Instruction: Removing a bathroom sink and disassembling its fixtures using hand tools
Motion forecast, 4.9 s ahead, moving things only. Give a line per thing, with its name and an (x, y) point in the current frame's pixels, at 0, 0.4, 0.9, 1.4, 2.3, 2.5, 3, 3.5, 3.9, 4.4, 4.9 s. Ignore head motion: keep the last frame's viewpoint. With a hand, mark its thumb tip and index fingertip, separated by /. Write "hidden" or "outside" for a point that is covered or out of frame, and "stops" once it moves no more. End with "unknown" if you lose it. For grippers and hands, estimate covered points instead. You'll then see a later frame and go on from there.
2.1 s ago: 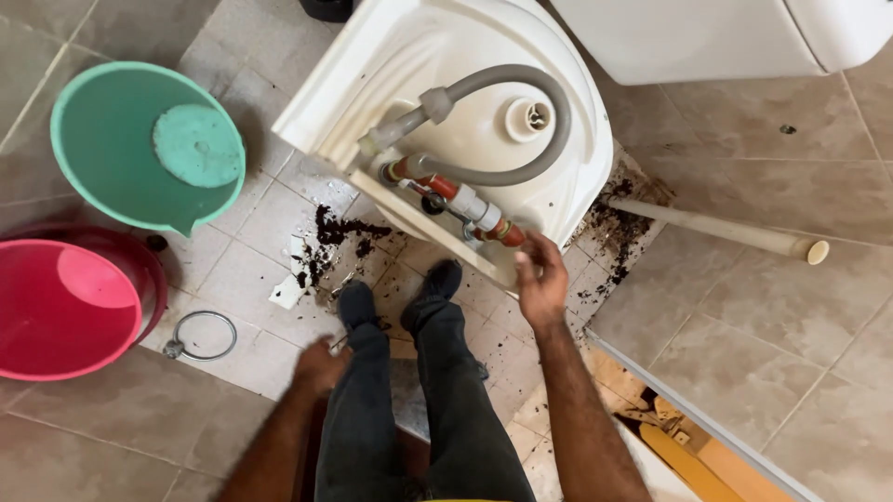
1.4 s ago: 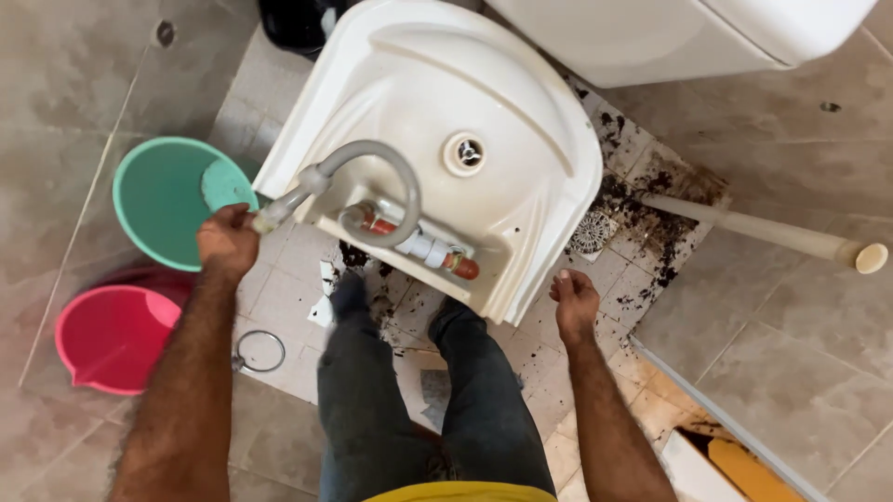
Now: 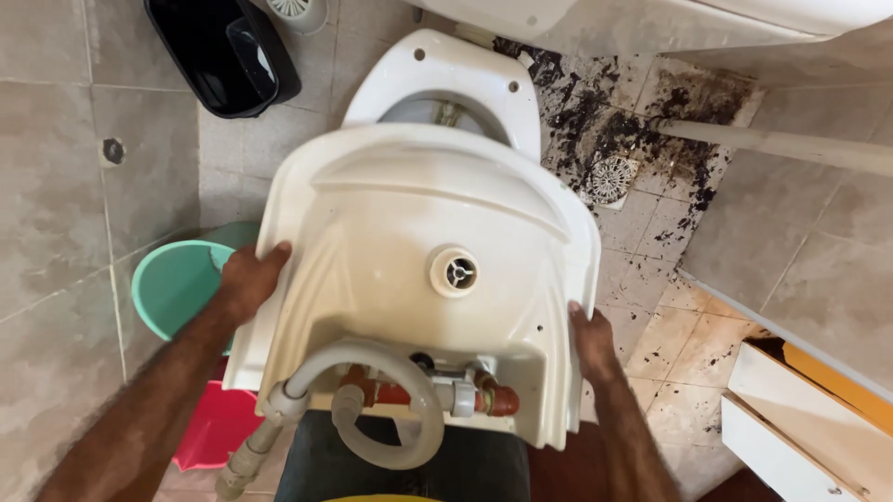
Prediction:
white ceramic sink with faucet and pipes: (419, 286) (419, 319) (422, 311) (422, 317) (417, 371) (410, 391) (408, 367) (418, 319) (425, 279) (434, 240) (439, 213)
left hand: (289, 242)/(269, 256) (280, 284)/(269, 284) (228, 298)/(243, 230) (217, 292)/(231, 254) (127, 354)/(164, 362) (105, 358)/(143, 368) (133, 329)/(169, 335) (152, 274)/(151, 274) (169, 227)/(191, 235) (197, 143)/(225, 152) (230, 74)/(257, 91)
right hand: (576, 302)/(575, 316) (576, 345)/(582, 337) (625, 348)/(626, 295) (725, 367)/(672, 391) (730, 382)/(663, 378) (724, 378)/(652, 373) (700, 365)/(631, 372) (674, 330)/(639, 350) (675, 294)/(627, 299) (675, 247)/(633, 248) (670, 200)/(636, 201)

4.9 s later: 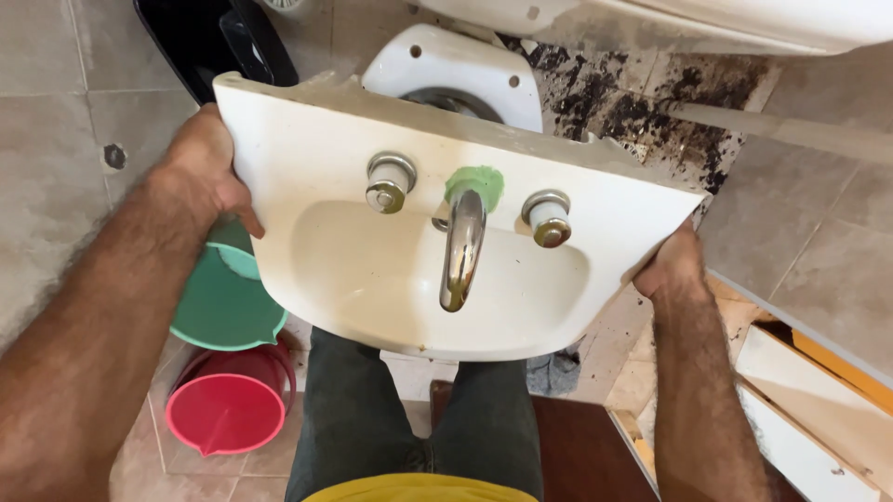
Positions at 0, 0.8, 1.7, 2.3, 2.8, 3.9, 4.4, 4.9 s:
black and yellow flathead screwdriver: hidden hidden outside outside hidden (567, 293) (575, 289) (573, 287)
left hand: (225, 104)/(254, 117) (240, 84)/(275, 106) (284, 116)/(275, 130) (282, 164)/(256, 148) (411, 198)/(397, 157) (548, 208)/(530, 151) (542, 198)/(527, 149) (543, 196)/(528, 145)
right hand: (686, 204)/(650, 201) (683, 174)/(646, 194) (586, 172)/(619, 154) outside outside (577, 305)/(554, 290) (587, 301)/(563, 291) (583, 296)/(562, 289)

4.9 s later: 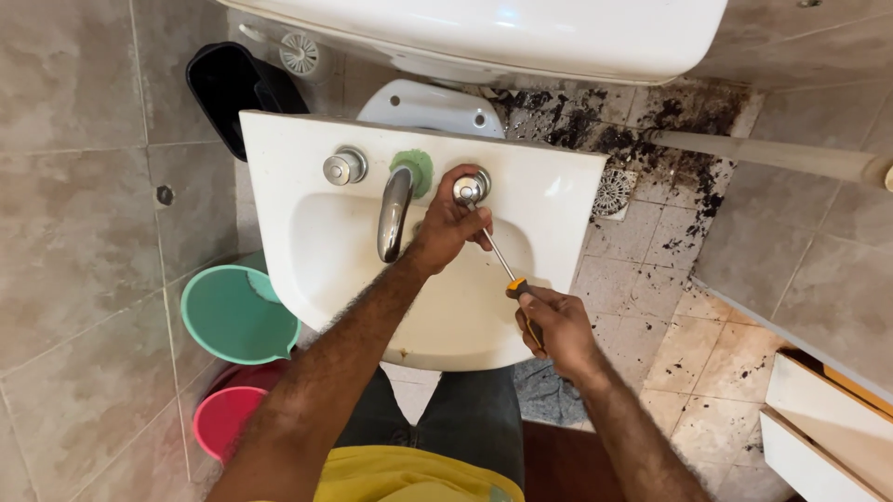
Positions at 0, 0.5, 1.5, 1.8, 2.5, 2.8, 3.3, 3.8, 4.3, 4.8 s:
black and yellow flathead screwdriver: (518, 289) (509, 259) (520, 289) (519, 288) (516, 286) (520, 281) (496, 274) (467, 279) (544, 260) (562, 257)
orange-handled needle-nose pliers: outside outside outside outside outside outside outside outside (742, 298) (667, 332)
left hand: (487, 210)/(474, 169) (483, 205)/(475, 175) (483, 207)/(472, 170) (483, 207)/(472, 169) (486, 204)/(474, 168) (492, 210)/(459, 163) (485, 298)/(530, 249) (495, 302)/(490, 282) (571, 277)/(564, 270) (583, 276)/(581, 269)
right hand: (525, 296)/(512, 292) (509, 281)/(506, 272) (528, 291)/(518, 295) (524, 294)/(514, 293) (518, 296)/(518, 288) (526, 303)/(515, 304) (523, 230)/(538, 246) outside (667, 349)/(726, 299) (610, 362)/(641, 322)

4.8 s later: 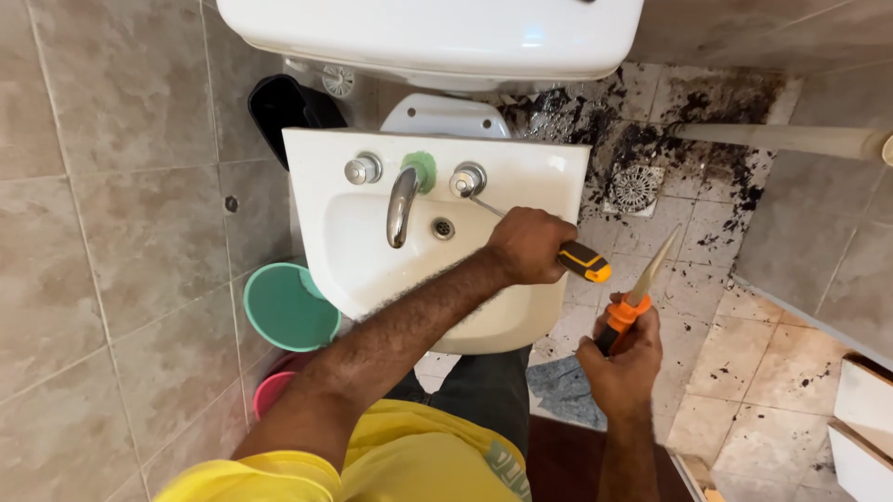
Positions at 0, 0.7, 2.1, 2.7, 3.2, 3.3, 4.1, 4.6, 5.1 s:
black and yellow flathead screwdriver: (541, 241) (538, 215) (469, 296) (435, 196) (427, 188) (431, 189) (430, 176) (437, 170) (441, 160)
orange-handled needle-nose pliers: (631, 307) (677, 333) (600, 289) (528, 254) (528, 256) (483, 240) (513, 225) (534, 215) (527, 192)
left hand: (561, 259)/(560, 252) (563, 227)/(560, 217) (489, 307)/(485, 290) (450, 205)/(447, 190) (439, 192)/(441, 175) (438, 193)/(442, 176) (443, 184)/(444, 165) (447, 182)/(447, 163) (450, 171)/(450, 157)
right hand: (583, 339)/(613, 301) (674, 335)/(664, 303) (560, 315)/(575, 283) (474, 284)/(493, 253) (455, 267)/(473, 237) (441, 270)/(457, 242) (455, 246)/(478, 223) (482, 236)/(498, 219) (482, 225)/(499, 200)

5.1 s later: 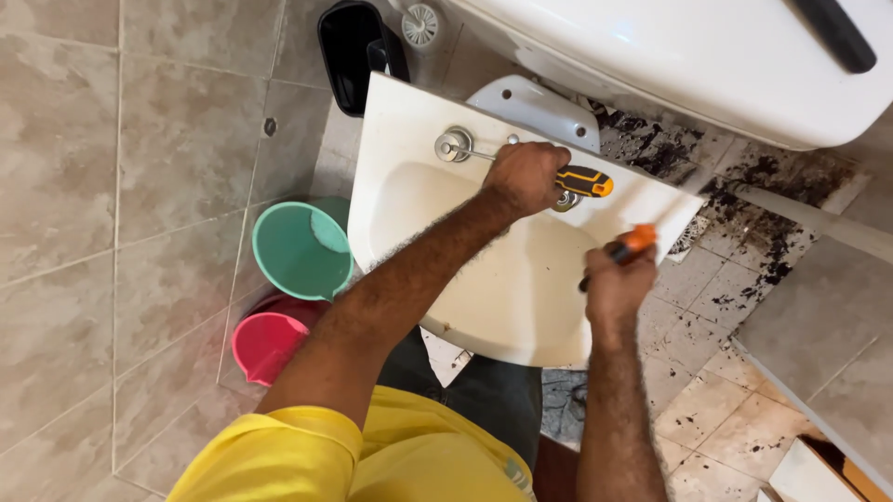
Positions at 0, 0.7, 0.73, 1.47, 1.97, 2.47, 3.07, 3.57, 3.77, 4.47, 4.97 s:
black and yellow flathead screwdriver: (544, 173) (523, 186) (512, 185) (410, 193) (426, 145) outside outside stops
black and yellow screwdriver: hidden hidden hidden outside outside (694, 136) (613, 271) (619, 260) (618, 258) stops
orange-handled needle-nose pliers: (640, 240) (642, 246) (632, 253) (572, 102) outside stops
left hand: (558, 191)/(561, 176) (544, 194)/(543, 175) (538, 195)/(535, 176) (428, 176)/(423, 180) (431, 122)/(430, 131) outside (586, 232)/(603, 235) (609, 231)/(622, 226) stops
right hand: (587, 261)/(614, 242) (594, 266)/(619, 250) (587, 272)/(612, 254) (543, 162)/(608, 91) outside unknown

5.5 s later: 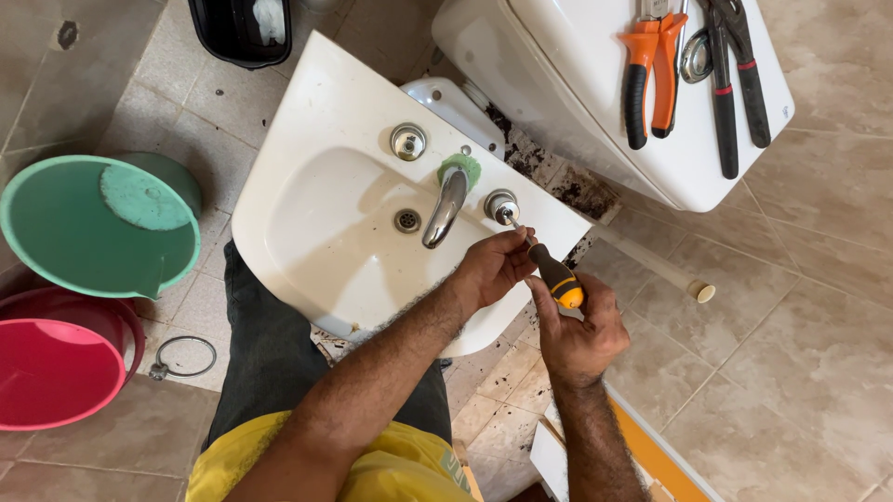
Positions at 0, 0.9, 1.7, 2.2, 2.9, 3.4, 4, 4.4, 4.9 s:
black and yellow screwdriver: (541, 255) (535, 257) (545, 249) (539, 250) (562, 247) (580, 268) (590, 270) (575, 264) (546, 247)
left hand: (524, 229)/(532, 231) (520, 230)/(531, 231) (540, 259)/(565, 224) (534, 253)/(546, 221) (522, 239)/(532, 219) (535, 257)/(540, 233) (565, 267)/(577, 239) (552, 271)/(561, 250) (495, 247)/(502, 234)
right hand: (533, 282)/(577, 281) (510, 293)/(568, 248) (546, 271)/(576, 252) (530, 245)/(570, 231) (556, 275)/(579, 252) (563, 272)/(594, 249) (573, 276)/(594, 254) (585, 281)/(600, 258) (585, 278)/(618, 258)

